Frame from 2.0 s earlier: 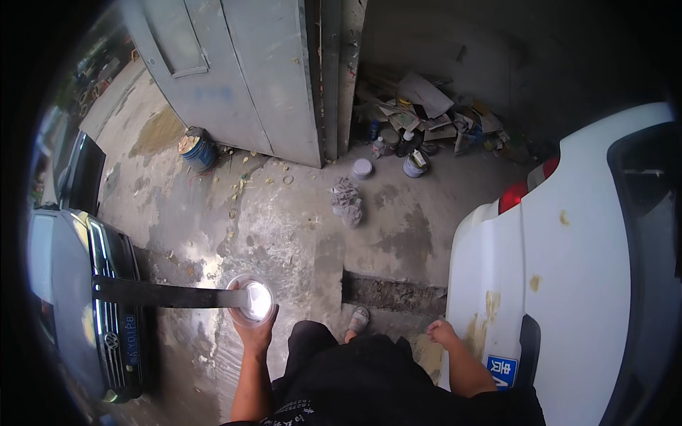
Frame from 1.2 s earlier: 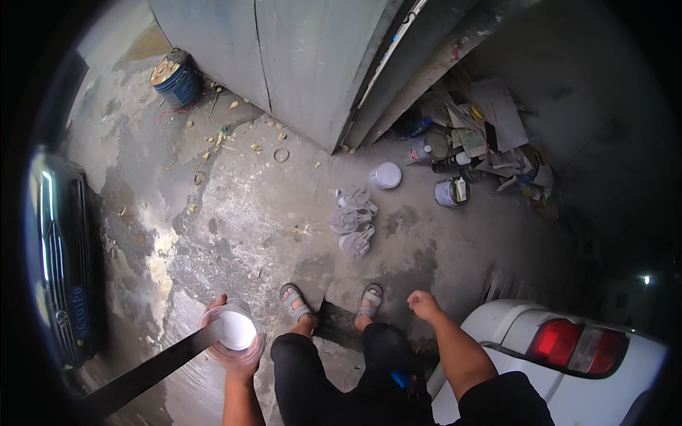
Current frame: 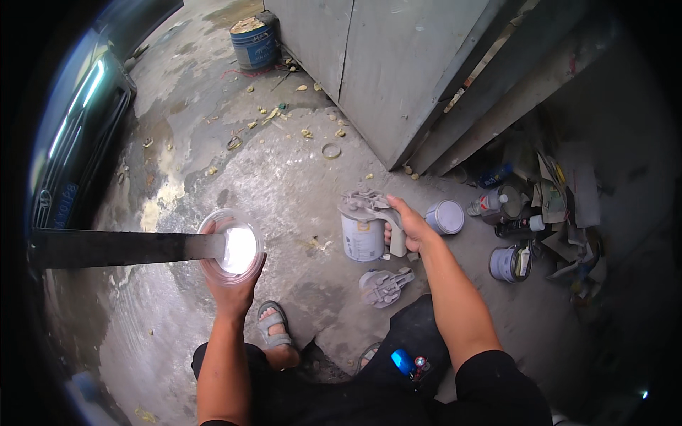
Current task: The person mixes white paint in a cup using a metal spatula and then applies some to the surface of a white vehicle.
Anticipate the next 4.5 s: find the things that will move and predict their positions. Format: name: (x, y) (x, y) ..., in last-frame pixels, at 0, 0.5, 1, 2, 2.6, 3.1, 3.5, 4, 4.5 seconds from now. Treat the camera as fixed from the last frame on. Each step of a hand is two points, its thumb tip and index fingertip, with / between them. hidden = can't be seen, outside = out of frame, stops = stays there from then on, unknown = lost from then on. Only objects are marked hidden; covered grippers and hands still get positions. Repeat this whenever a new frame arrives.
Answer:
clear plastic cup of white paint: (232, 248) (242, 231) (254, 222) (275, 223) (282, 224) (284, 215) (299, 221) (339, 232) (369, 240)
long metal spatula: (128, 248) (133, 224) (141, 206) (177, 192) (189, 191) (209, 188) (221, 186) (242, 144) (331, 118)
striped-label automotive paint can with gray pouring lid: (365, 227) (440, 262) (459, 290) (519, 228) (552, 257) (535, 296) (526, 308) (533, 229) (488, 214)
left hand: (263, 254)/(212, 223) (273, 239)/(223, 207) (284, 234)/(235, 197) (303, 235)/(257, 199) (309, 237)/(269, 198) (311, 227)/(272, 191) (325, 237)/(284, 196) (361, 250)/(322, 204) (382, 258)/(349, 216)
right hand: (388, 198)/(377, 214) (527, 232)/(492, 232) (572, 285)/(517, 281) (546, 255)/(550, 243) (589, 245)/(580, 227) (551, 280)/(551, 273) (540, 287)/(540, 284) (579, 246)/(580, 222) (549, 206)/(566, 180)

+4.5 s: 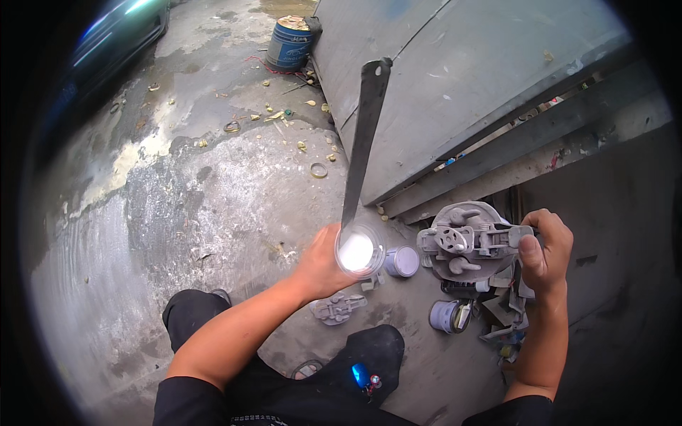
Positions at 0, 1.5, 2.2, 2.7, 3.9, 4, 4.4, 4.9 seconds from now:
clear plastic cup of white paint: (358, 250) (369, 251) (370, 248) (372, 246) (373, 242) (374, 241) (372, 244) (365, 246)
long metal spatula: (363, 141) (394, 136) (400, 135) (402, 131) (407, 128) (406, 127) (401, 129) (371, 136)
striped-label automotive paint can with gray pouring lid: (469, 245) (452, 238) (439, 235) (435, 231) (431, 225) (430, 226) (431, 229) (452, 236)
left hand: (365, 268)/(347, 226) (372, 272)/(359, 226) (371, 270)/(360, 221) (371, 268)/(360, 219) (376, 264)/(363, 215) (376, 262)/(363, 214) (375, 264)/(365, 218) (372, 267)/(355, 222)
right hand: (519, 238)/(528, 231) (494, 240)/(516, 225) (474, 228)/(498, 217) (479, 225)/(497, 212) (463, 214)/(492, 203) (454, 221)/(494, 204) (445, 237)/(497, 211) (518, 208)/(512, 223)

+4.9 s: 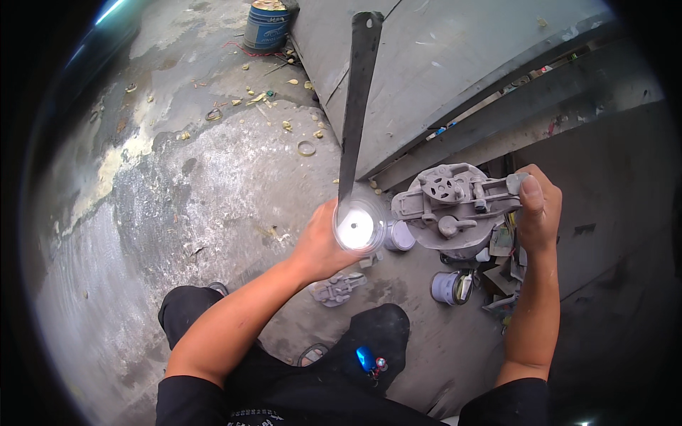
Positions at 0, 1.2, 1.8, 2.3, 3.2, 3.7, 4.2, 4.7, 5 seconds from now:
clear plastic cup of white paint: (359, 224) (368, 221) (370, 222) (371, 225) (332, 229) (320, 219) (321, 210) (333, 205) (346, 213)
long metal spatula: (357, 106) (392, 100) (389, 104) (387, 104) (287, 117) (265, 111) (262, 105) (278, 89) (314, 95)
striped-label automotive paint can with gray pouring lid: (453, 209) (447, 213) (447, 213) (453, 215) (418, 270) (401, 270) stops
blue-and-white paint can with gray pouring lid: (335, 288) (335, 288) (335, 288) (335, 288) (335, 288) (335, 288) (317, 287) (427, 227) (480, 216)
left hand: (368, 245)/(347, 199) (380, 245)/(360, 195) (381, 244)/(363, 199) (377, 249)/(360, 198) (347, 251)/(326, 199) (335, 242)/(310, 189) (341, 235)/(311, 181) (351, 228)/(318, 174) (358, 239)/(333, 184)
right hand: (524, 177)/(516, 193) (510, 199)/(513, 191) (487, 217)/(517, 193) (509, 209)/(523, 193) (428, 284)/(422, 280) (374, 281)/(372, 273) (332, 300)/(339, 296) (455, 243)/(468, 237) (538, 232)/(542, 214)

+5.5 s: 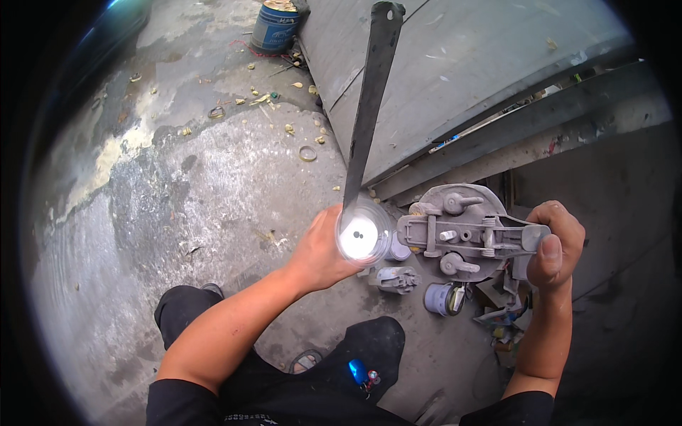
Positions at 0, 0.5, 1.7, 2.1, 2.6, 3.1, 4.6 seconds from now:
clear plastic cup of white paint: (363, 232) (365, 232) (370, 229) (371, 230) (369, 232) (350, 212) (328, 203)
long metal spatula: (370, 103) (379, 103) (393, 102) (395, 103) (388, 104) (326, 105) (289, 88)
blue-and-white paint can with gray pouring lid: (460, 232) (457, 230) (431, 226) (425, 228) (427, 237) (461, 225) (333, 260)
left hand: (371, 256)/(355, 204) (372, 256)/(353, 203) (375, 256)/(362, 202) (375, 256)/(361, 202) (376, 257)/(361, 202) (361, 238)/(334, 181) (341, 227)/(310, 171)
right hand: (541, 237)/(534, 225) (539, 231)/(533, 222) (508, 242)/(525, 216) (510, 243)/(528, 217) (481, 281)/(530, 221) (531, 204)/(511, 219) (359, 268)/(364, 264)

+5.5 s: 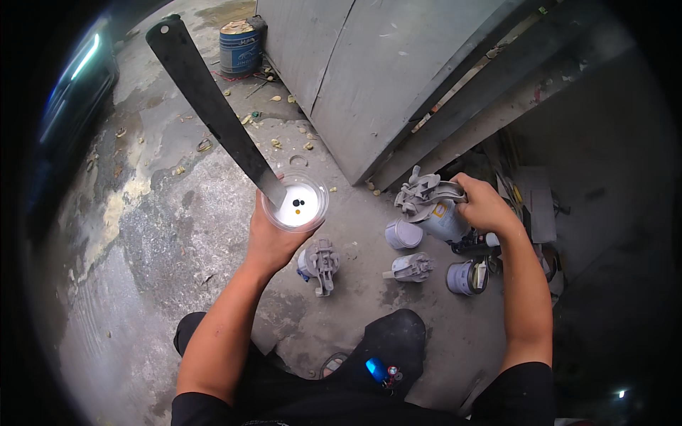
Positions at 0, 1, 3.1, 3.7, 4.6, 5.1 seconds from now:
clear plastic cup of white paint: (295, 203) (322, 212) (355, 215) (360, 218) stops
long metal spatula: (218, 114) (256, 111) (353, 91) (358, 92) (362, 88) (368, 86)
white-label paint can with gray pouring lid: (435, 208) (437, 173) (380, 185) (374, 204) (270, 230) (237, 234)
left hand: (317, 221)/(279, 178) (339, 231)/(305, 184) (365, 238)/(339, 191) (368, 244)/(341, 195) stops
right hand: (460, 205)/(452, 186) (455, 106)/(497, 139) (500, 161)/(505, 154) (505, 172)/(512, 166) (420, 246)/(492, 181) (423, 213)/(479, 174)

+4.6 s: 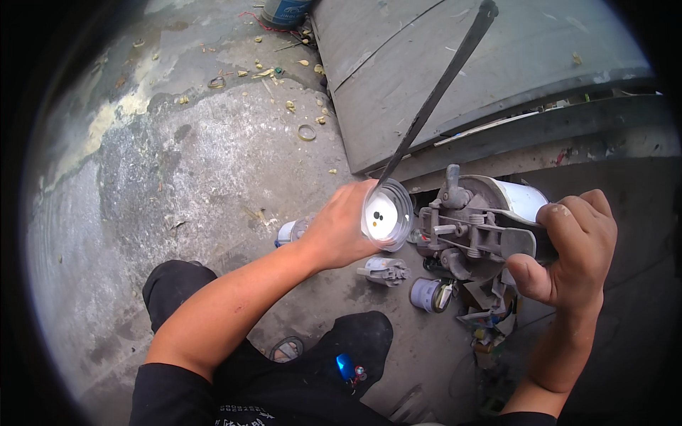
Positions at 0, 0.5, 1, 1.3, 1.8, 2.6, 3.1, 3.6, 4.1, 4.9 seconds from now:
long metal spatula: (438, 92) (445, 93) (448, 91) (450, 93) (451, 92) (451, 92) (454, 92) (454, 94) (454, 94) hidden
white-label paint can with gray pouring lid: (483, 223) (478, 218) (477, 221) (477, 222) (481, 219) (480, 217) (485, 214) (476, 210) (476, 211) (485, 212)
left hand: (384, 239)/(375, 181) (390, 238)/(380, 182) (389, 239)/(381, 182) (394, 241)/(381, 185) (392, 242)/(382, 184) (396, 241)/(383, 185) (401, 238)/(387, 185) (401, 236)/(390, 186) (395, 238)/(385, 179) unknown
right hand: (496, 263)/(551, 228) (518, 239)/(549, 220) (521, 239)/(548, 225) (524, 239)/(548, 225) (506, 244)/(551, 226) (498, 253)/(550, 226) (471, 276)/(547, 230) (492, 259)/(547, 222) (482, 271)/(553, 214) (510, 261)/(557, 218)

